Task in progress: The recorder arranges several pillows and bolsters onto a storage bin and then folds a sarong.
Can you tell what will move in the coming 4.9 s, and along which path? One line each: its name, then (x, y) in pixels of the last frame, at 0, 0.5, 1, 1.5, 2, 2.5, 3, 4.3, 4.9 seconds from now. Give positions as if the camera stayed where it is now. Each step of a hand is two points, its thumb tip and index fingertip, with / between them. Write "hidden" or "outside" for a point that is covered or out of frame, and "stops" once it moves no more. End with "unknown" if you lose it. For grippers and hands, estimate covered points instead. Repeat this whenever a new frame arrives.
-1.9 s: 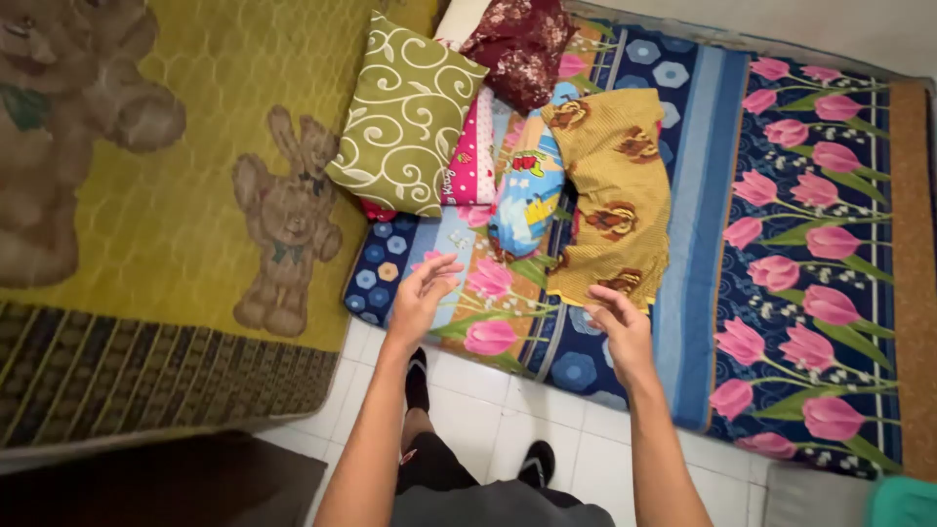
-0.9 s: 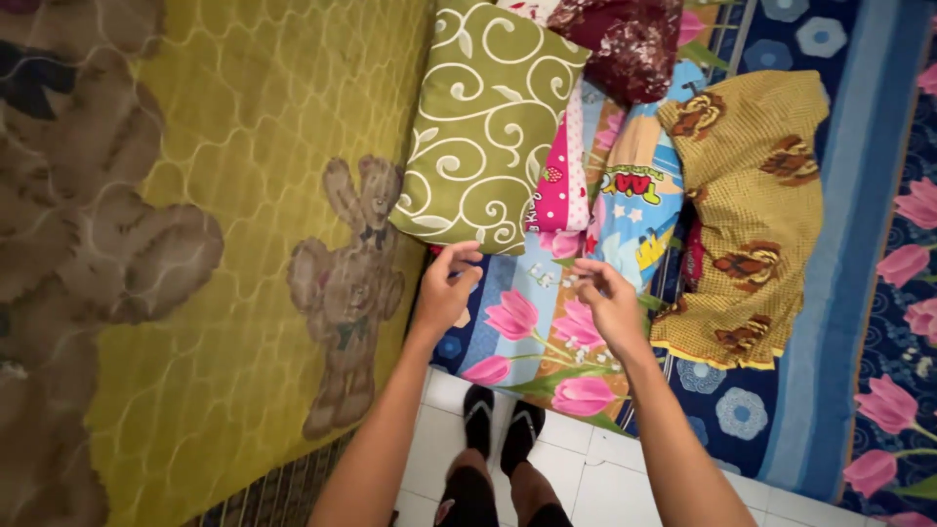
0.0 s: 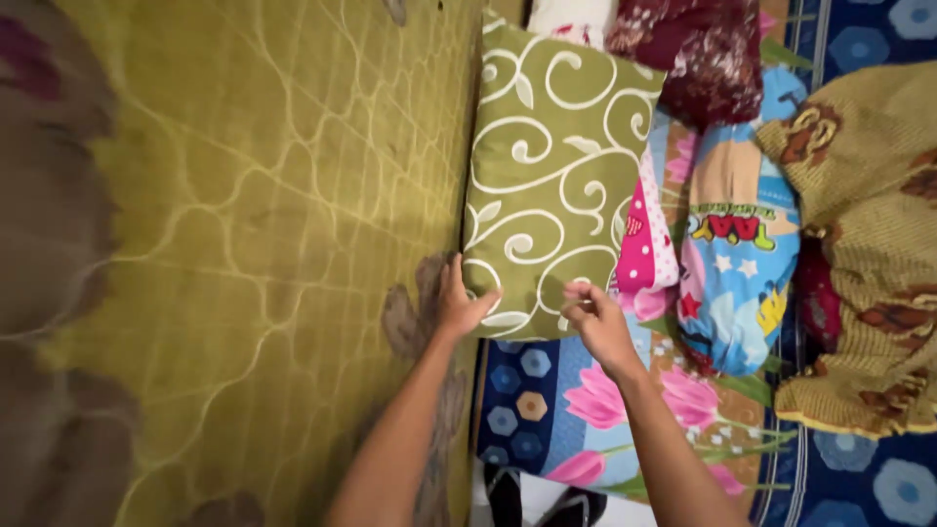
green swirl-patterned pillow: (559, 183) (562, 163) (590, 235) (541, 294) (565, 355) (671, 418) outside outside outside
left hand: (499, 293)/(454, 253) (535, 289)/(522, 265) (544, 359)/(543, 341) (536, 305)/(514, 298) (463, 430)/(466, 390) (541, 434)/(480, 348) (634, 509)/(538, 407) outside outside
right hand: (570, 309)/(567, 289) (559, 308)/(559, 294) (555, 293)/(566, 278) (533, 394)/(549, 361) (671, 402)/(720, 348) (740, 483)/(813, 416) outside outside outside

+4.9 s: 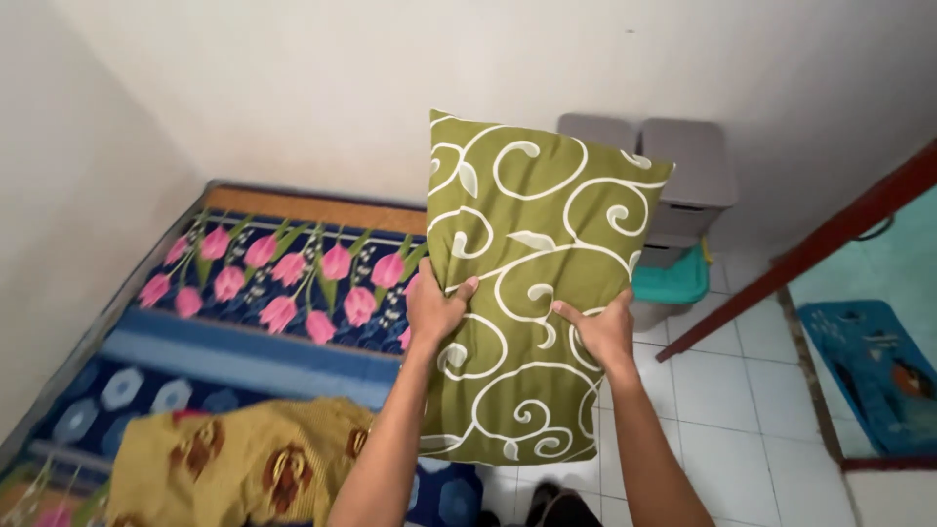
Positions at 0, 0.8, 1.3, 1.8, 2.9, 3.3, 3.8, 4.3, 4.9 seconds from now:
green swirl-patterned pillow: (527, 290) (634, 212) (677, 155) (658, 166) (643, 164) stops
left hand: (476, 281)/(440, 261) (607, 175)/(597, 154) (670, 123)/(677, 95) (661, 169)/(668, 146) (585, 163)/(576, 147) (629, 152)/(623, 140) (585, 173)/(573, 155) (537, 191)/(526, 171) (410, 279)/(394, 266)
right hand: (554, 307)/(617, 286) (649, 241)/(687, 246) (677, 184)/(708, 200) (663, 191)/(666, 202) (714, 173)/(738, 168) (654, 165)/(664, 144) (693, 184)/(716, 172) (645, 169)/(648, 154) (501, 211)/(496, 200)

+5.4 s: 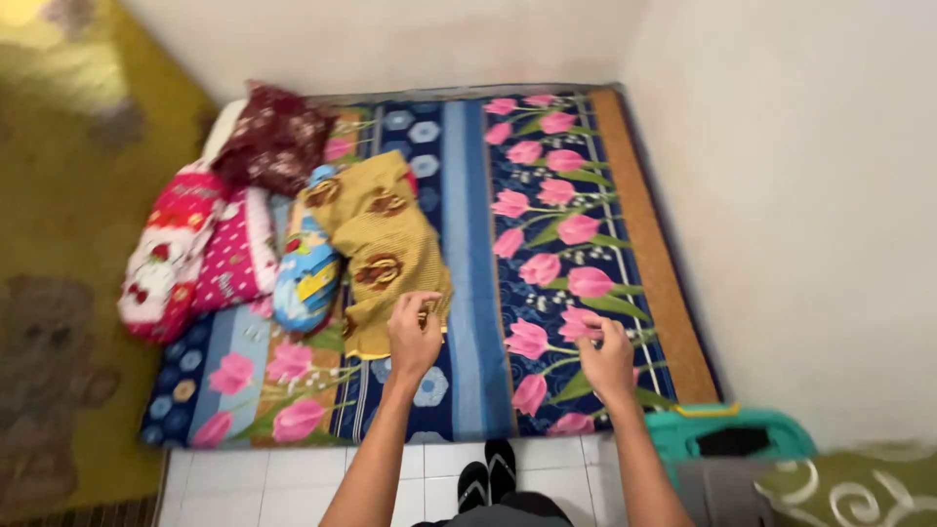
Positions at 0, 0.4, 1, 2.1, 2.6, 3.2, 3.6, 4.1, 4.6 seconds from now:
pink polka-dot Hello Kitty pillow: (234, 252) (234, 252) (234, 252) (234, 252) (234, 252) (234, 252) (234, 252) (284, 179) (191, 171)
pink and white Hello Kitty bolster: (171, 252) (171, 252) (171, 252) (171, 252) (171, 252) (171, 252) (171, 252) (219, 169) (137, 162)
left hand: (430, 312)/(436, 294) (336, 333)/(330, 312) (168, 366)/(159, 344) (20, 310)/outside (33, 267)/(17, 242) (74, 226)/(68, 207) (164, 224)/(151, 186) (205, 227)/(213, 185) (121, 215)/(123, 188)
right hand: (582, 336)/(587, 321) (482, 289)/(481, 274) (330, 305)/(331, 288) (164, 271)/(169, 252) (162, 256)/(166, 237) (164, 239)/(172, 220) (190, 228)/(194, 204) (251, 211)/(252, 202) (189, 190)/(178, 175)

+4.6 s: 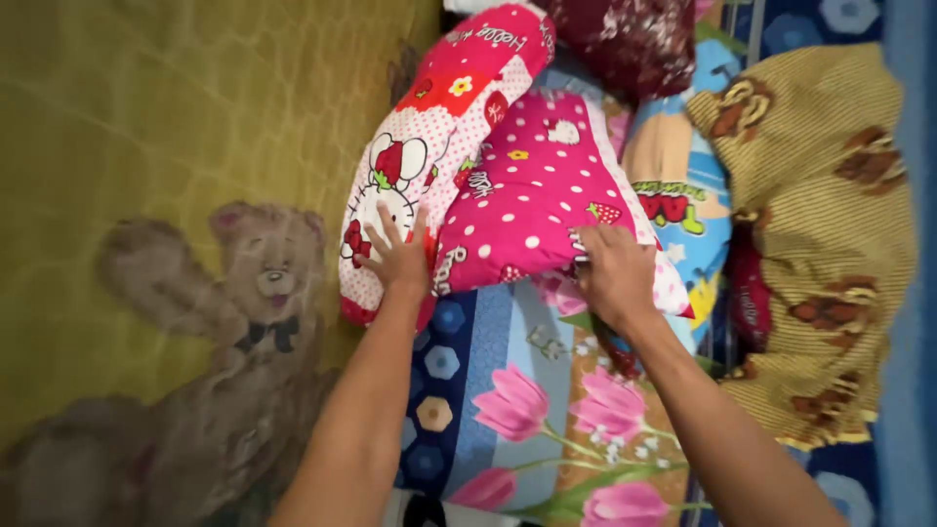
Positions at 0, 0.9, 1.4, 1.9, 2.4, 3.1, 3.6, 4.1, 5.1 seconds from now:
pink polka-dot Hello Kitty pillow: (539, 198) (532, 357) (560, 435) (575, 443) (618, 479) outside outside outside hidden
pink and white Hello Kitty bolster: (432, 154) outside stops
left hand: (412, 251)/(422, 207) (511, 413)/(507, 335) outside/(346, 516) (381, 452)/(250, 381) (241, 413)/(247, 387) (347, 447)/(339, 406) (527, 425)/(499, 364) outside/(740, 459) outside
right hand: (586, 267)/(576, 236) (642, 341)/(618, 343) (891, 428)/(802, 362) (864, 463)/(877, 413) outside outside outside outside unknown

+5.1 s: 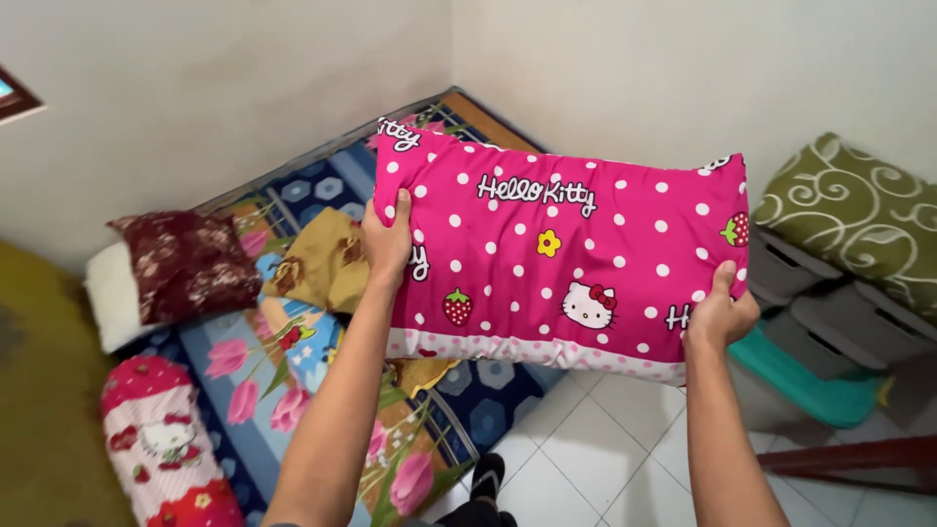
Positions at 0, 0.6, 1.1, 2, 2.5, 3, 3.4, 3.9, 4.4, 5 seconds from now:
pink polka-dot Hello Kitty pillow: (556, 256) (701, 250) (824, 267) outside outside outside outside stops
left hand: (405, 190)/(395, 198) (578, 152)/(565, 156) (716, 157)/(696, 166) (915, 141)/(892, 153) outside/(924, 153) (929, 168)/(886, 175) outside (931, 193)/(923, 179) outside outside
right hand: (729, 262)/(726, 266) (906, 321)/(892, 326) outside outside outside outside outside outside outside outside

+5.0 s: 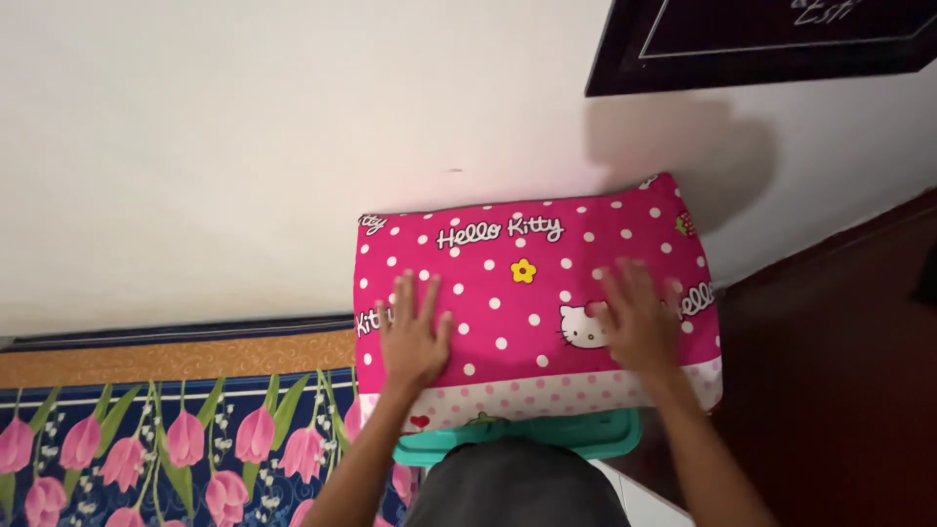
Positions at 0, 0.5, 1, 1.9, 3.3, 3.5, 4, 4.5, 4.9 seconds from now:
pink polka-dot Hello Kitty pillow: (533, 307) (533, 307) (539, 312) outside outside outside hidden hidden hidden
left hand: (449, 312)/(432, 274) (481, 315)/(466, 273) (383, 280)/(371, 286) (460, 277)/(445, 247) outside outside outside outside outside
right hand: (595, 306)/(606, 267) (546, 308)/(555, 271) (697, 267)/(713, 282) (580, 271)/(593, 238) outside outside outside outside outside

